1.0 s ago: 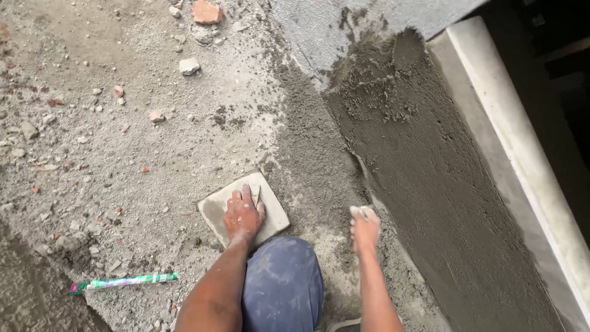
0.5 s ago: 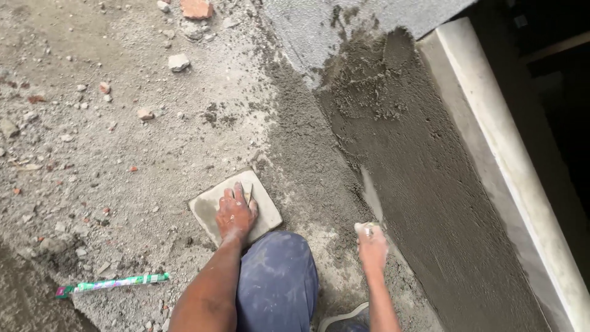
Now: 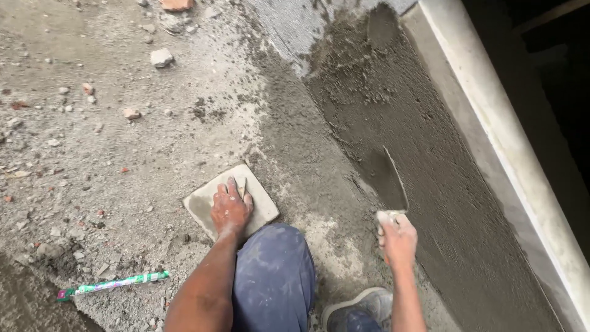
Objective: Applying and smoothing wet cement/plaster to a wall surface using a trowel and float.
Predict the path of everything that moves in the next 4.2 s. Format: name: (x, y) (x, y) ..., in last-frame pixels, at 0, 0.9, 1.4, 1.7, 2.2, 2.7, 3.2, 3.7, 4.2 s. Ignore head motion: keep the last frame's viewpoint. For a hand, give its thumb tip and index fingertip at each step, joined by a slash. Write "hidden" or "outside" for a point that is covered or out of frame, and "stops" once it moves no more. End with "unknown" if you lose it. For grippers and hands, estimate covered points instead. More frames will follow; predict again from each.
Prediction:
square white plastering float: (230, 205) (231, 204) (231, 204) (229, 204) (230, 204) (235, 211) (238, 210) (234, 212) (259, 204)
metal mason's trowel: (387, 183) (399, 235) (391, 218) (395, 211) (401, 251) (408, 250) (411, 248) (414, 224) (373, 251)
right hand: (383, 218)/(381, 220) (398, 262)/(404, 264) (384, 245)/(392, 249) (394, 236)/(398, 246) (410, 285)/(426, 288) (403, 276)/(409, 277) (405, 276)/(409, 276) (410, 254)/(407, 249) (371, 274)/(369, 276)

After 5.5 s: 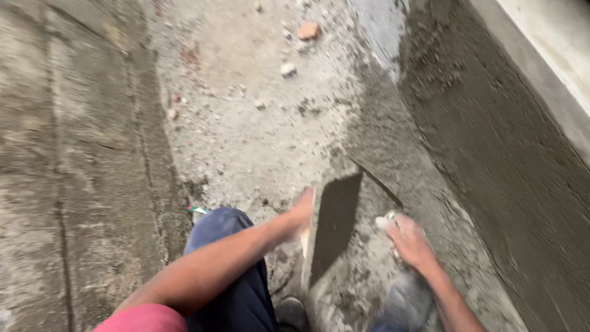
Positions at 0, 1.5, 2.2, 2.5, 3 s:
square white plastering float: (332, 224) (464, 184) (563, 288) (473, 178) (525, 307)
metal mason's trowel: (379, 189) (421, 284) (428, 290) (423, 283) (433, 300)
left hand: (339, 198)/(341, 200) (438, 168)/(429, 159) (508, 253)/(483, 225) (446, 163)/(425, 145) (489, 276)/(481, 271)
right hand: (382, 223)/(390, 233) (405, 309)/(406, 322) (408, 322)/outside (400, 308)/(405, 323) outside

